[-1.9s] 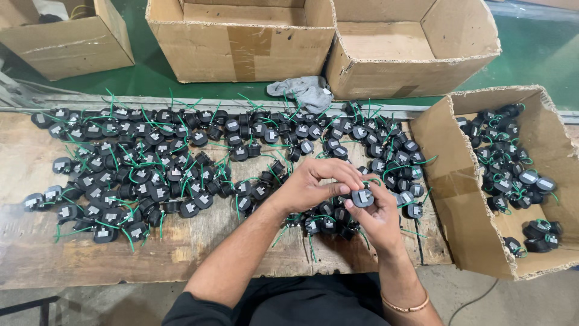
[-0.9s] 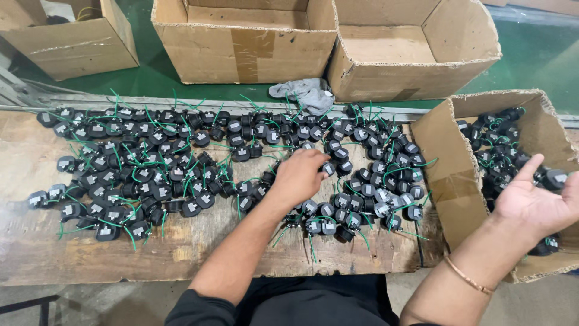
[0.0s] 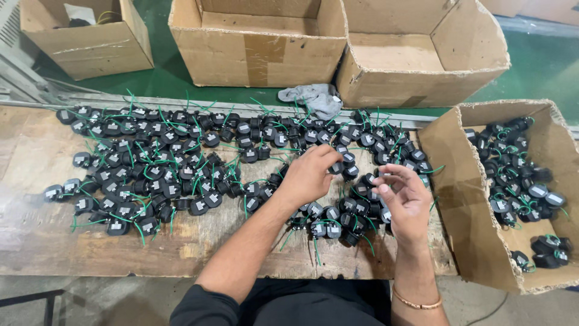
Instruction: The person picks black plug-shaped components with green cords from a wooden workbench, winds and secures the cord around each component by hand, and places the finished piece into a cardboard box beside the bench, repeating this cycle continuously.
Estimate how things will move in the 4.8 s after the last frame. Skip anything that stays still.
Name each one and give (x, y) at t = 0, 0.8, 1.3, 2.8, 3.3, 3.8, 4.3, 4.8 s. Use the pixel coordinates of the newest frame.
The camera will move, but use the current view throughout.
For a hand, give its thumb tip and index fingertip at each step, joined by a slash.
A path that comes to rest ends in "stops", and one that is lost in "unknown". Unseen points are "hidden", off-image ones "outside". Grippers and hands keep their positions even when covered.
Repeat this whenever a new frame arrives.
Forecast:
black plug with green cord: (336, 168) (354, 197) (363, 204) hidden hidden hidden hidden hidden
pile of black plugs with green cords: (331, 221) (331, 221) (331, 221) (331, 221) (342, 213) (323, 177) (351, 167) (365, 176)
left hand: (329, 178)/(338, 161) (361, 175)/(366, 166) (367, 193)/(367, 182) (348, 193)/(351, 190) (321, 232)/(352, 180) (309, 198)/(321, 155) (349, 172)/(355, 137) (342, 169)/(355, 166)
right hand: (379, 186)/(386, 166) (351, 211)/(350, 187) (356, 205)/(360, 179) (394, 216)/(402, 198) (347, 233)/(379, 191) (328, 202)/(345, 162) (347, 205)/(367, 179) (362, 205)/(376, 191)

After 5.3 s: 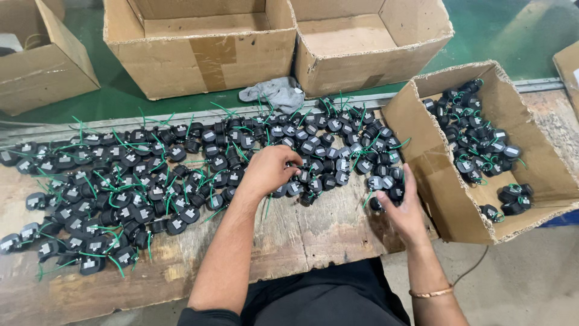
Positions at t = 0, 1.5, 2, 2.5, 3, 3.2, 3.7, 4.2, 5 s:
bunch of black plugs with green cords: (291, 167) (293, 154) (309, 153) (349, 133) (345, 140) (338, 144) (310, 156) (316, 151) (331, 139)
left hand: (298, 172)/(298, 163) (292, 139)/(286, 132) (310, 151)/(303, 145) (298, 148)/(305, 140) (301, 156)/(311, 152) (295, 140)/(296, 135) (301, 143)/(304, 138) (310, 150)/(306, 144) (274, 140)/(276, 129)
right hand: (379, 194)/(405, 166) (285, 171)/(286, 141) (299, 165)/(303, 141) (332, 133)/(348, 106) (328, 139)/(330, 127) (320, 153)/(321, 132) (301, 176)/(304, 147) (306, 162)/(310, 142) (317, 143)/(324, 125)

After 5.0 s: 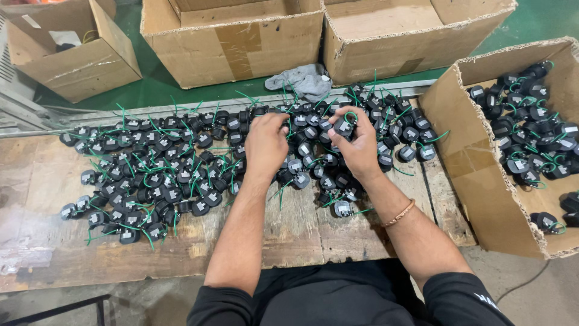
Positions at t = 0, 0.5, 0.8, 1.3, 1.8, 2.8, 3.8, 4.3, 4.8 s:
bunch of black plugs with green cords: (345, 128) (342, 130) (341, 132) (344, 129) (344, 129) (326, 141) (345, 142) (321, 163) (328, 148)
left hand: (284, 128)/(286, 116) (295, 135)/(292, 123) (292, 132)/(287, 118) (290, 123)/(282, 102) (291, 122)/(285, 115) (317, 145)/(314, 138) (289, 134)/(285, 132) (310, 135)/(311, 128) (316, 140)/(314, 132)
right hand: (330, 132)/(338, 112) (328, 132)/(327, 113) (327, 131)/(324, 122) (331, 128)/(328, 120) (329, 127)/(327, 118) (312, 152)/(319, 131) (320, 144)/(337, 139) (300, 173)/(305, 152) (310, 155)/(316, 137)

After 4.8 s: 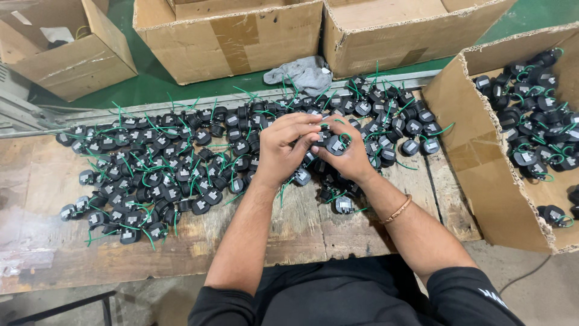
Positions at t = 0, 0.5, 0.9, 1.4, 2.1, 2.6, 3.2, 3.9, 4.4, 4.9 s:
bunch of black plugs with green cords: (331, 143) (328, 148) (355, 121) (339, 123) (334, 133) (337, 127) (337, 131) (346, 116) (348, 115) (341, 120)
left hand: (319, 136)/(317, 128) (315, 131)/(307, 129) (308, 144)/(302, 124) (306, 128)/(312, 104) (298, 116)/(296, 98) (312, 127)/(313, 117) (320, 133)/(313, 125) (303, 147)/(308, 133) (302, 147)/(309, 130) (321, 136)/(325, 126)
right hand: (312, 151)/(319, 132) (313, 155)/(315, 134) (342, 126)/(340, 108) (339, 131)/(331, 110) (338, 141)/(327, 119) (339, 135)/(337, 113) (331, 144)/(332, 121) (352, 120)/(353, 98) (355, 115)/(352, 93) (330, 131)/(334, 100)

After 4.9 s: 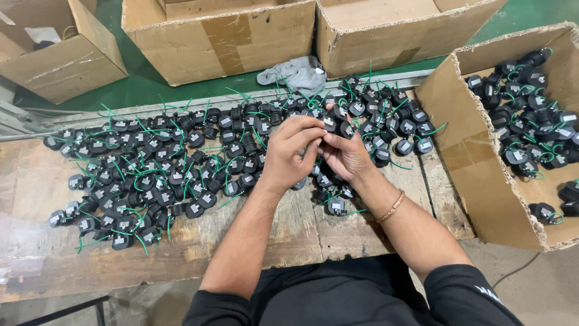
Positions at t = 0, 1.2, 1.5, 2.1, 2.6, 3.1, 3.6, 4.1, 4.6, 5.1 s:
bunch of black plugs with green cords: (336, 123) (333, 130) (333, 129) (331, 134) (458, 86) hidden hidden hidden hidden hidden
bunch of black plugs with green cords: hidden hidden hidden hidden hidden hidden hidden (366, 112) (311, 118) (367, 104)
left hand: (316, 140)/(320, 129) (311, 141)/(317, 132) (315, 131)/(310, 125) (309, 129)/(306, 123) (329, 147)/(329, 132) (345, 185)/(354, 166) (328, 170)/(331, 161) (343, 125)/(356, 112) (307, 95)/(304, 82) (327, 111)/(334, 97)
right hand: (325, 134)/(329, 102) (310, 148)/(328, 115) (308, 146)/(331, 115) (308, 151)/(335, 121) (457, 92)/(492, 65) outside outside (517, 123)/(577, 34) (316, 151)/(295, 104) (340, 128)/(346, 89)

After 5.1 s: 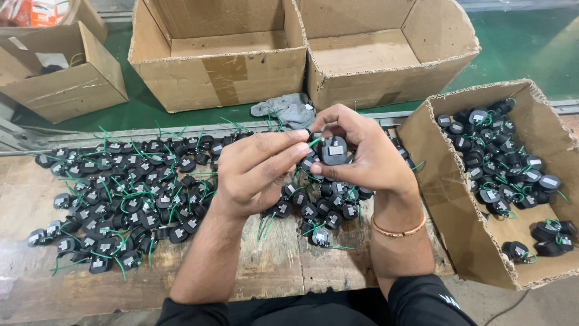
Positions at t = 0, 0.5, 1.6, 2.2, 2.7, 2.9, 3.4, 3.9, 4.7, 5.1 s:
bunch of black plugs with green cords: (334, 151) (303, 156) (336, 134) (323, 132) (301, 141) (302, 137) (309, 131) (333, 116) (290, 141) (290, 146)
left hand: (296, 157)/(301, 146) (294, 147)/(286, 138) (236, 114)/(232, 94) (245, 117)/(244, 106) (285, 136)/(285, 125) (292, 141)/(288, 132) (245, 111)/(237, 95) (204, 132)/(204, 127) (264, 129)/(270, 119) (283, 148)/(266, 138)
right hand: (311, 170)/(317, 135) (291, 169)/(299, 138) (299, 135)/(323, 88) (299, 152)/(297, 98) (296, 151)/(289, 128) (300, 142)/(296, 121) (294, 146)/(304, 122) (315, 116)/(313, 92) (276, 163)/(277, 133) (277, 162)/(279, 137)

